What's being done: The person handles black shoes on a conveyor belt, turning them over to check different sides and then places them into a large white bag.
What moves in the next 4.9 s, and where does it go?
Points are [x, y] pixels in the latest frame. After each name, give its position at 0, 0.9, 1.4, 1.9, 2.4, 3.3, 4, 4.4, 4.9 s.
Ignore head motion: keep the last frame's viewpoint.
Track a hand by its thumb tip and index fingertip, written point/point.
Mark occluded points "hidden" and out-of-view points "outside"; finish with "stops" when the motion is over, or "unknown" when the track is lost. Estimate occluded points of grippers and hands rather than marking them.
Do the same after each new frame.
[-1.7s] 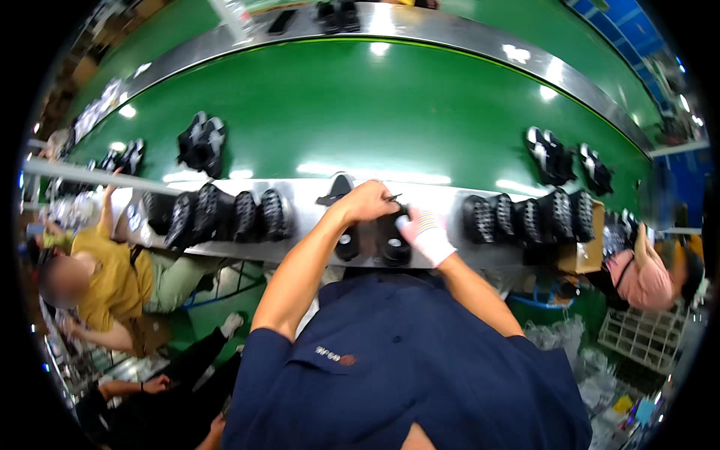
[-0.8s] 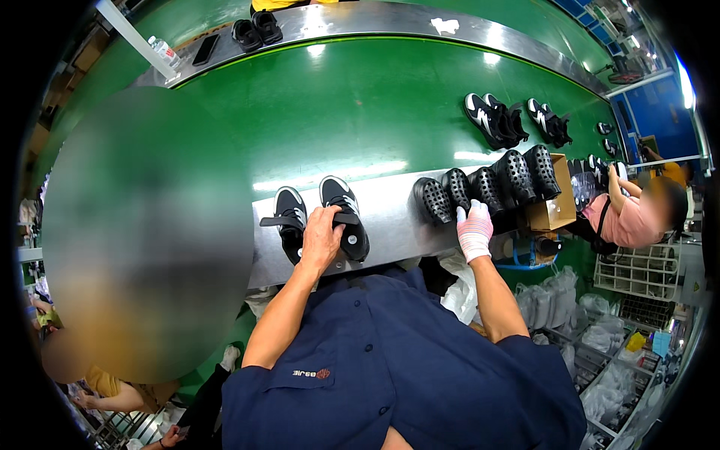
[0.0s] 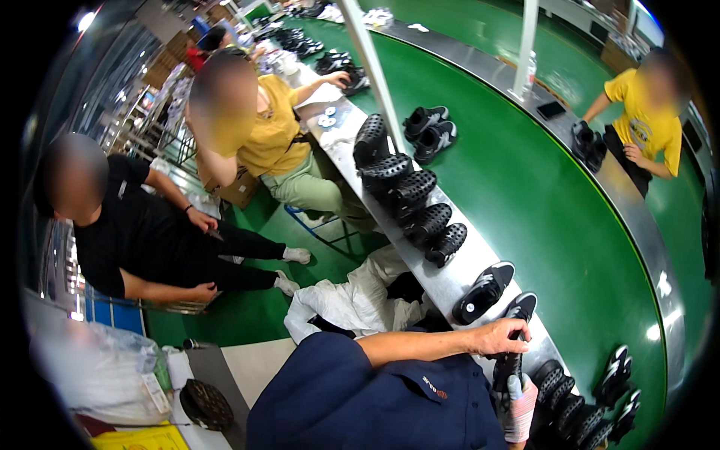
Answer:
black and white strap sneaker: [484, 292] [484, 292] [484, 292] [484, 292] [500, 296] hidden [497, 295] [506, 289] [506, 292]
black perforated shoe insert: [429, 223] [429, 223] [429, 223] [429, 223] [429, 223] [519, 284] [479, 333] [494, 347] [491, 324]
left hand: [527, 351]/[528, 342] [515, 343]/[518, 339] [513, 346]/[532, 312] [518, 329]/[520, 315] [484, 335]/[484, 318] [504, 311]/[501, 289] [484, 277]/[484, 282] [488, 311]/[487, 296] [497, 297]/[500, 289]
right hand: [512, 370]/[509, 385] [512, 355]/[520, 358] [517, 347]/[531, 335] [519, 343]/[522, 340] [507, 332]/[513, 333] [530, 292]/[513, 285] [478, 338]/[486, 331] [497, 357]/[501, 370] [496, 331]/[505, 341]

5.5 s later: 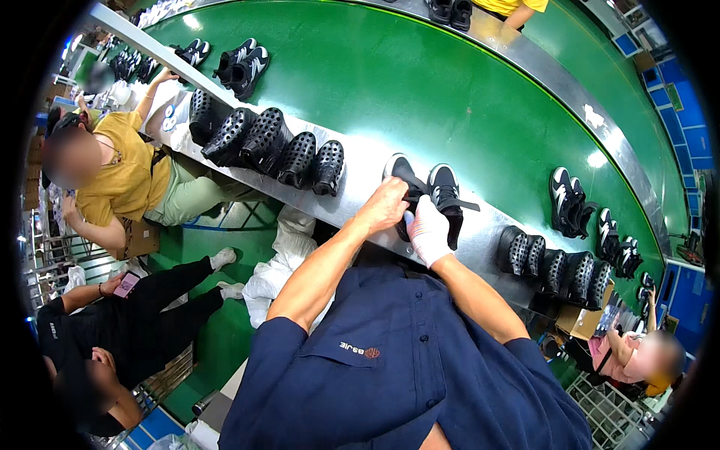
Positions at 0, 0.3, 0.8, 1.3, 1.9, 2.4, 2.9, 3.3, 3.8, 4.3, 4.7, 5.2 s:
black and white strap sneaker: [405, 189] [404, 191] [403, 189] [404, 190] [398, 197] [378, 224] [369, 240] [369, 244] [368, 246] [381, 196] stops
left hand: [404, 204]/[407, 193] [400, 215]/[391, 184] [398, 208]/[395, 184] [398, 209]/[399, 201] [387, 216]/[384, 204] [347, 242]/[346, 216] [347, 244]/[359, 217] [348, 247]/[365, 221] [350, 246]/[366, 220] [370, 220]/[359, 208] [374, 214]/[368, 201] [382, 223]/[376, 217]
right hand: [405, 213]/[418, 208] [415, 217]/[428, 204] [411, 212]/[417, 209] [410, 217]/[414, 217] [398, 222]/[405, 219] [404, 245]/[404, 233] [389, 243]/[390, 243] [381, 240]/[383, 242] [374, 241]/[377, 244] [402, 228]/[410, 227] [387, 215]/[392, 209] [461, 228]/[466, 226]

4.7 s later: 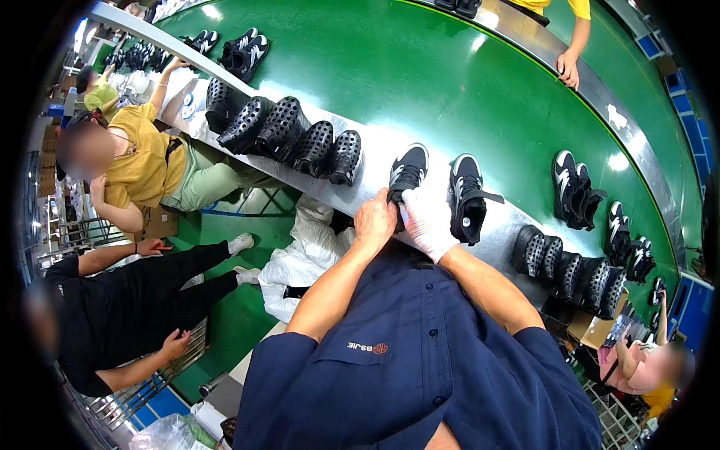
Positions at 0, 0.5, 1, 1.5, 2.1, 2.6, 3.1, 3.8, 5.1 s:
black and white strap sneaker: [406, 182] [404, 185] [404, 185] [404, 185] [404, 185] [404, 185] [404, 185] [404, 185] [399, 89]
black and white strap sneaker: [468, 199] [468, 199] [459, 206] [456, 208] [459, 209] [459, 207] [460, 207] [471, 210] [433, 103]
left hand: [391, 205]/[386, 192] [399, 215]/[392, 209] [453, 218]/[444, 215] [448, 213]/[435, 217] [442, 214]/[436, 222] [441, 213]/[436, 222] [444, 217]/[438, 223] [446, 225]/[441, 217] [409, 141]/[410, 121]
right hand: [404, 207]/[409, 201] [478, 224]/[484, 223] [434, 224]/[430, 227] [458, 227]/[452, 230] [460, 205]/[463, 211] [457, 220]/[457, 225] [453, 223]/[453, 230] [466, 231]/[466, 224] [521, 200]/[530, 191]

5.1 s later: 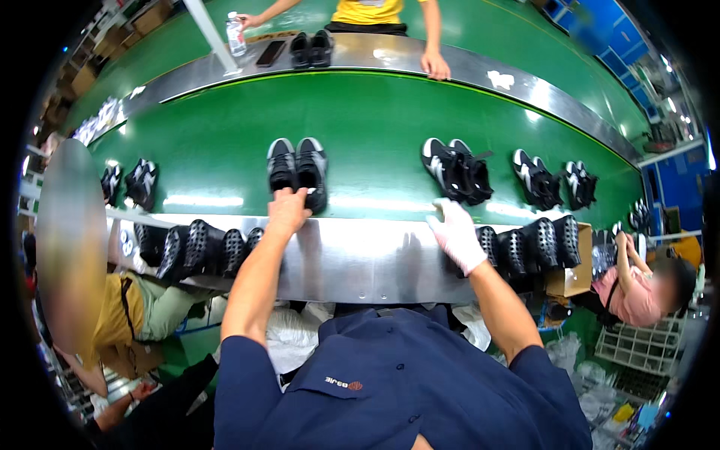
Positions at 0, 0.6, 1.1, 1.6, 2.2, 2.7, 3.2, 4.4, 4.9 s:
black and white strap sneaker: [282, 171] [268, 173] stops
black and white strap sneaker: [312, 173] [306, 176] [306, 176] [306, 176] [306, 176] [296, 170] [297, 168] [270, 173] [270, 173]
black and white strap sneaker: [443, 168] [401, 185] [338, 253] [337, 241] [346, 246] stops
black and white strap sneaker: [471, 171] [438, 189] [373, 249] [375, 248] [389, 265] [387, 253] [387, 253] [394, 263] [398, 249]
left hand: [310, 213]/[304, 194] [353, 263]/[342, 245] [338, 270]/[329, 246] [369, 269]/[362, 257] [383, 234]/[377, 228] [304, 202]/[296, 197] [301, 172]/[294, 186] [393, 223]/[386, 228] [392, 249]/[390, 242]
right hand: [429, 219]/[435, 205] [417, 204]/[424, 201] [387, 290]/[389, 276] [391, 274]/[406, 259] [404, 258]/[412, 258] [415, 269]/[419, 265] [431, 284]/[432, 283] [407, 258]/[414, 258] [483, 277]/[503, 270]

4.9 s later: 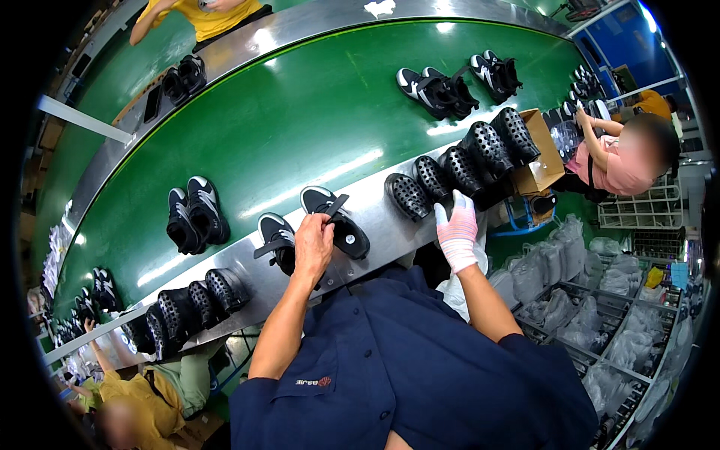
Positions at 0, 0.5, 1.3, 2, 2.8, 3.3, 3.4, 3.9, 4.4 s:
black and white strap sneaker: [336, 222] [338, 223] [333, 222] [331, 208] [320, 224] stops
black perforated shoe insert: [433, 180] [426, 187] [358, 233] hidden hidden hidden hidden hidden hidden
black perforated shoe insert: [204, 304] [204, 304] [204, 304] [204, 304] [203, 305] [274, 262] [294, 272] [331, 274] hidden
left hand: [331, 225]/[326, 219] [359, 230]/[342, 199] [339, 222]/[342, 217] [335, 227]/[314, 213] [219, 313]/[202, 322] [300, 295]/[271, 287] [284, 284]/[255, 273] [304, 247]/[296, 245] [299, 241]/[298, 233]
right hand: [438, 206]/[456, 190] [439, 217]/[449, 196] [362, 240]/[376, 233] [351, 215]/[358, 208] [344, 245]/[360, 237] [281, 269]/[279, 269] [299, 281]/[294, 281] [328, 286]/[346, 269] [315, 258]/[315, 247]

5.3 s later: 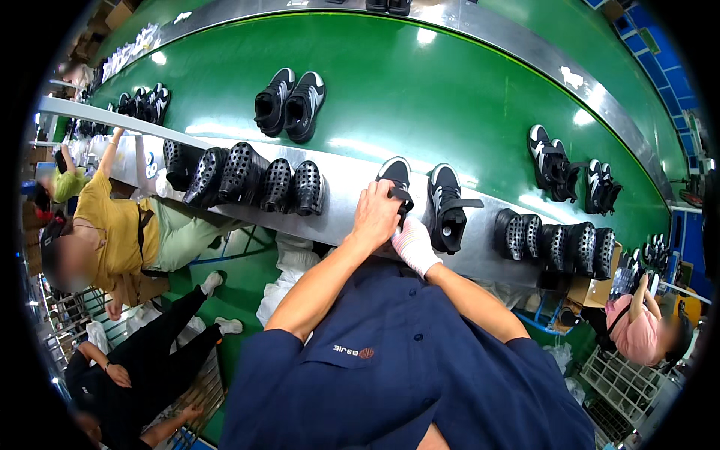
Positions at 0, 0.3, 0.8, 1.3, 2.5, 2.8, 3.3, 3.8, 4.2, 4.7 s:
black and white strap sneaker: [394, 191] [381, 190] [375, 196] [369, 240] [360, 258] [360, 257] [360, 255] [365, 254] [367, 255] [369, 259]
left hand: [396, 214]/[402, 199] [396, 217]/[396, 213] [388, 230]/[387, 222] [342, 251]/[338, 228] [341, 258]/[355, 234] [340, 254]/[357, 231] [339, 251]/[356, 229] [343, 252]/[365, 231] [344, 252]/[365, 230] [338, 252]/[348, 229]
right hand: [393, 226]/[401, 225] [398, 218]/[404, 220] [388, 227]/[402, 226] [397, 247]/[398, 233] [371, 254]/[376, 251] [384, 275]/[387, 268] [382, 285]/[381, 271] [385, 255]/[388, 254] [377, 252]/[381, 249] [366, 238]/[375, 233]

